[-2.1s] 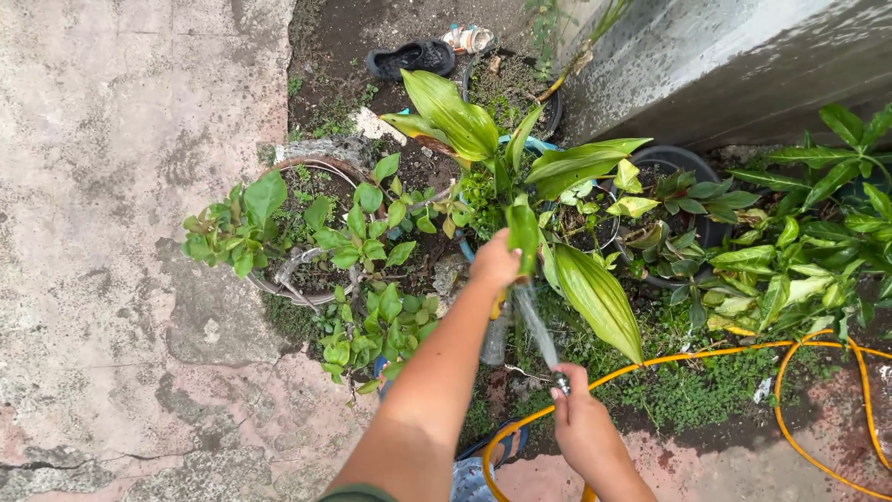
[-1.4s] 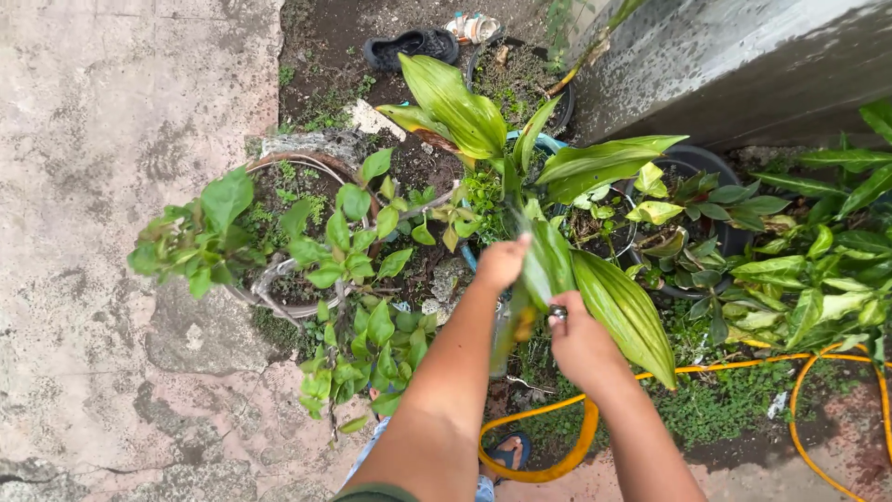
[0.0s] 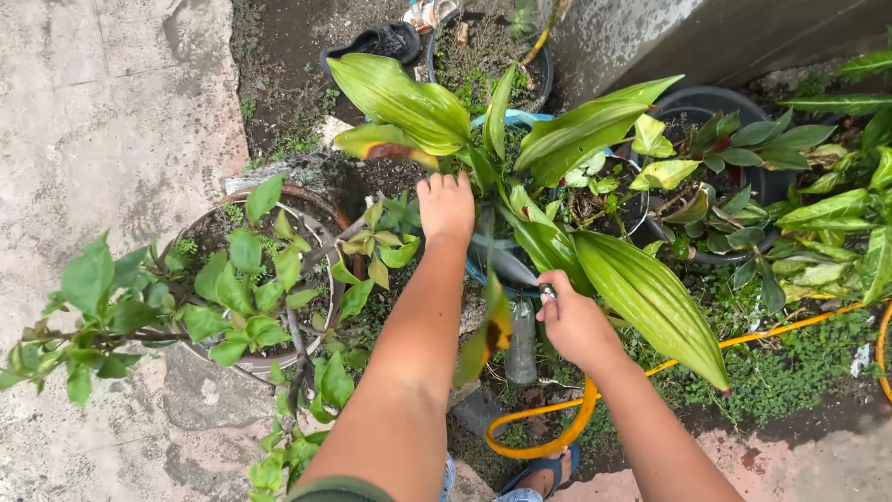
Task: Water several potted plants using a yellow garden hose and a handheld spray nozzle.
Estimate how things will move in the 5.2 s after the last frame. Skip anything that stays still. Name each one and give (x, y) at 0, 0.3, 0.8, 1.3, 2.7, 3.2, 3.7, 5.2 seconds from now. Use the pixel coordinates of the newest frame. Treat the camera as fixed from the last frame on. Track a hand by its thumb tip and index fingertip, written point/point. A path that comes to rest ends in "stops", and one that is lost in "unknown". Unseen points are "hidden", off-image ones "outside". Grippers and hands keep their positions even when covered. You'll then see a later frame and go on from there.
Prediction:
yellow garden hose with spray nozzle: (583, 416) (559, 418) (546, 421) (562, 425) (541, 346) stops
left hand: (459, 194)/(458, 175) (460, 211)/(458, 207) (464, 222)/(464, 225) (455, 268)/(451, 265) (494, 220)/(471, 199) (488, 206)/(488, 209) (460, 203)/(461, 201) (449, 191)/(427, 168)
right hand: (548, 300)/(542, 283) (541, 298)/(543, 280) (551, 302)/(558, 282) (562, 315)/(566, 293) (531, 242)/(536, 226) (529, 242)/(536, 226) (532, 245)/(538, 229) (537, 240)/(543, 224)

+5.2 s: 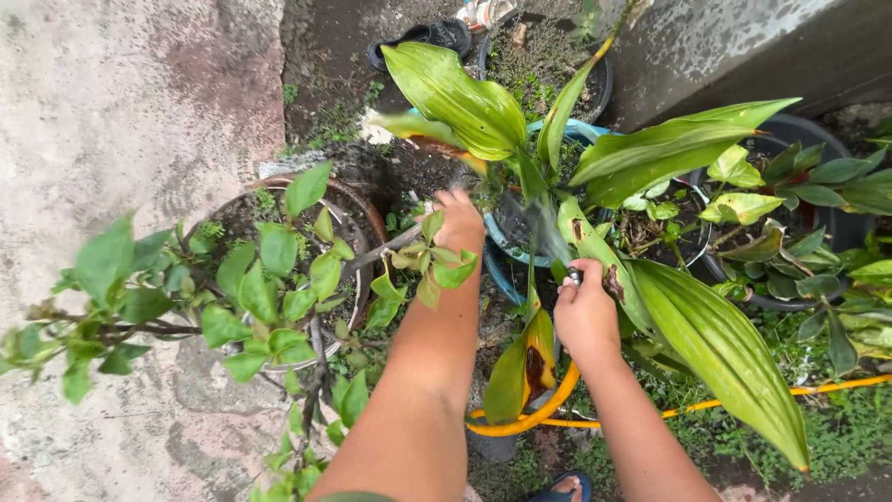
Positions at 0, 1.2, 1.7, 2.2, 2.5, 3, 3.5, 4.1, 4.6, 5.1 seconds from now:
yellow garden hose with spray nozzle: (560, 395) (554, 423) (610, 433) (630, 455) (634, 485) outside outside outside (690, 373) (599, 343)
left hand: (475, 215)/(454, 189) (499, 195)/(497, 197) (484, 158)/(479, 157) (490, 172)/(485, 175) (478, 194)/(476, 195) (468, 291)/(469, 288) (521, 278)/(524, 284) (561, 226)/(567, 212) (203, 172)/(198, 153) (389, 91)/(394, 78)
right hand: (568, 282)/(575, 265) (573, 313)/(578, 291) (685, 324)/(700, 308) (703, 336)/(720, 321) (703, 366)/(717, 348) (619, 438)/(637, 396) (547, 455)/(553, 415) (774, 286)/(773, 248) (764, 124)/(793, 94) (633, 76)/(659, 62)

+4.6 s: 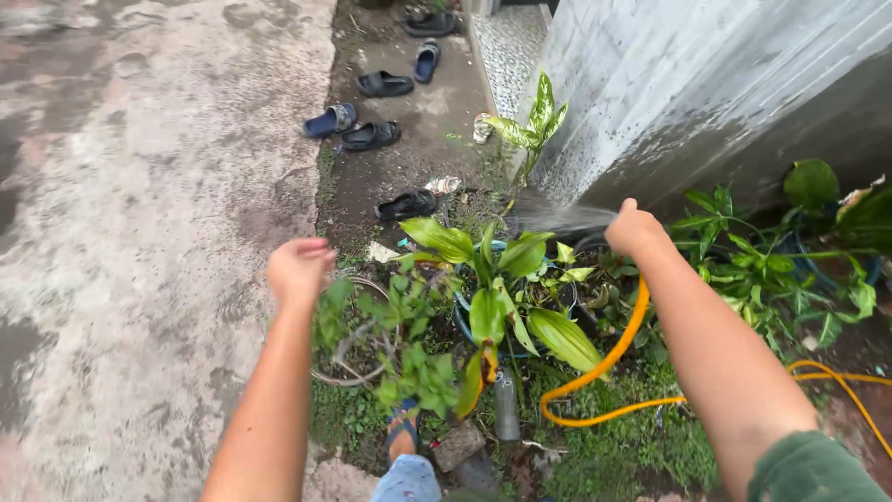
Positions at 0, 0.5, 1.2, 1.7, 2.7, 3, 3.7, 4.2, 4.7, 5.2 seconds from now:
yellow garden hose with spray nozzle: (613, 357) (564, 336) (525, 339) (531, 335) (548, 328) (546, 324) (551, 332) (550, 336) (550, 336) (548, 329)
left hand: (334, 253)/(329, 243) (424, 206)/(424, 198) (513, 223)/(518, 217) (495, 224)/(502, 216) (198, 359)/(193, 358) (203, 374)/(197, 373) (214, 371)/(213, 373) (219, 368)/(216, 378) (237, 364)/(232, 373) (250, 346)/(248, 353)
right hand: (622, 225)/(632, 212) (562, 205)/(572, 198) (511, 235)/(520, 223) (521, 235)/(530, 224) (552, 217)/(561, 205) (550, 217)/(559, 207) (554, 226)/(565, 214) (553, 227)/(568, 208) (551, 225)/(565, 208) (548, 213)/(556, 206)

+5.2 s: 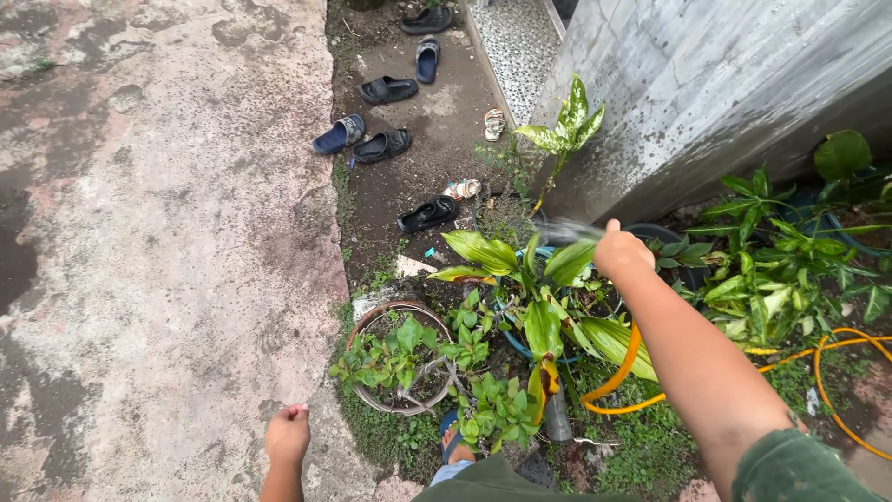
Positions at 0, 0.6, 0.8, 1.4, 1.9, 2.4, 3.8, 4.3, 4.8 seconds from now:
yellow garden hose with spray nozzle: (624, 367) (639, 362) (638, 362) (616, 424) (704, 457) outside (258, 465) (204, 434) (212, 397)
left hand: (307, 404)/(304, 411) (315, 393)/(312, 397) (317, 390)/(314, 395) (353, 359)/(354, 359) (542, 499)/(538, 464) outside outside (31, 467)/(22, 460) (67, 384)/(66, 377)
right hand: (611, 245)/(616, 235) (624, 227)/(626, 209) (619, 230)/(622, 212) (581, 299)/(587, 296) (526, 384)/(533, 361) (473, 444)/(481, 397) (380, 372)/(375, 372) (375, 392)/(377, 392) (372, 386)/(371, 389)

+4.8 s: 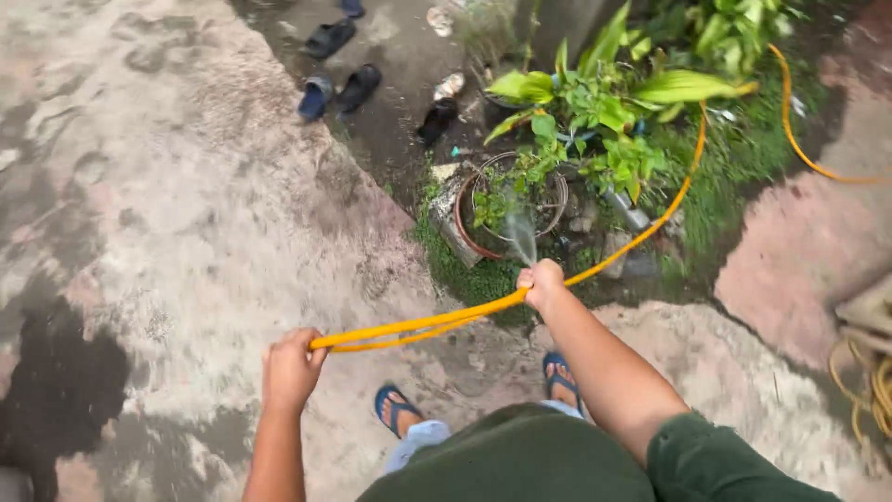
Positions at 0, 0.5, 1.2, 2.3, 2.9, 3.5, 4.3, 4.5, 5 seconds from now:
yellow garden hose with spray nozzle: (425, 322) (415, 291) (477, 240) (456, 204) (464, 168) (460, 185) (418, 236) (407, 246) (395, 251)
left hand: (325, 348)/(319, 345) (313, 291)/(307, 287) (389, 217)/(375, 210) (382, 149)/(379, 144) (384, 144)/(379, 142) (379, 155)/(378, 153) (345, 191)/(346, 185) (337, 198)/(338, 194) (325, 205)/(326, 200)
right hand: (533, 268)/(535, 270) (538, 267)/(539, 267) (614, 249)/(611, 245) (581, 252)/(582, 246) (601, 177)/(600, 171) (595, 200)/(597, 194) (532, 261)/(530, 256) (517, 274)/(517, 269) (504, 274)/(502, 271)

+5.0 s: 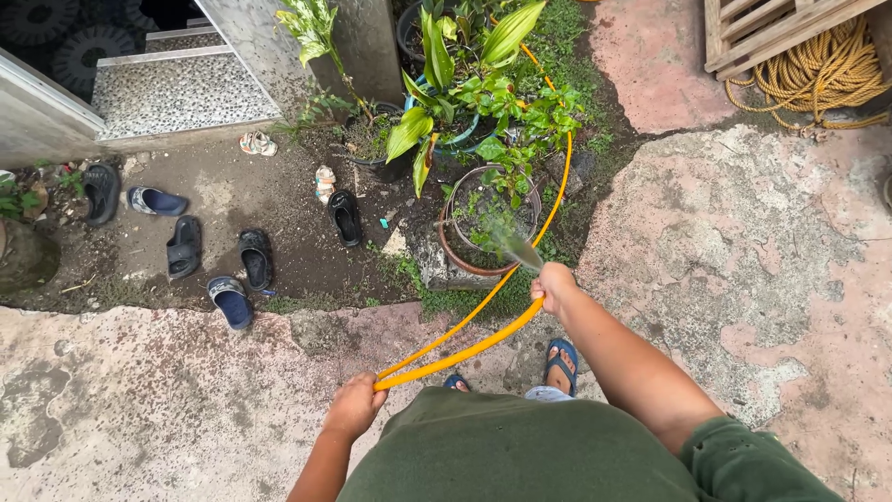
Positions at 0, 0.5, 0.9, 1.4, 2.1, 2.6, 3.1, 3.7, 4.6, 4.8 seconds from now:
yellow garden hose with spray nozzle: (467, 353) (472, 350) (474, 347) (512, 312) (661, 309) (780, 384) outside outside outside outside
left hand: (385, 391)/(377, 386) (390, 387)/(381, 381) (392, 381)/(385, 375) (438, 363)/(427, 359) (512, 343)/(506, 334) (617, 306)/(621, 297) (755, 249)/(757, 239) (807, 195)/(791, 186) outside/(882, 189) outside
right hand: (543, 273)/(540, 274) (554, 271)/(548, 269) (559, 275)/(555, 273) (589, 206)/(585, 210) (810, 152)/(793, 153) outside outside outside outside outside

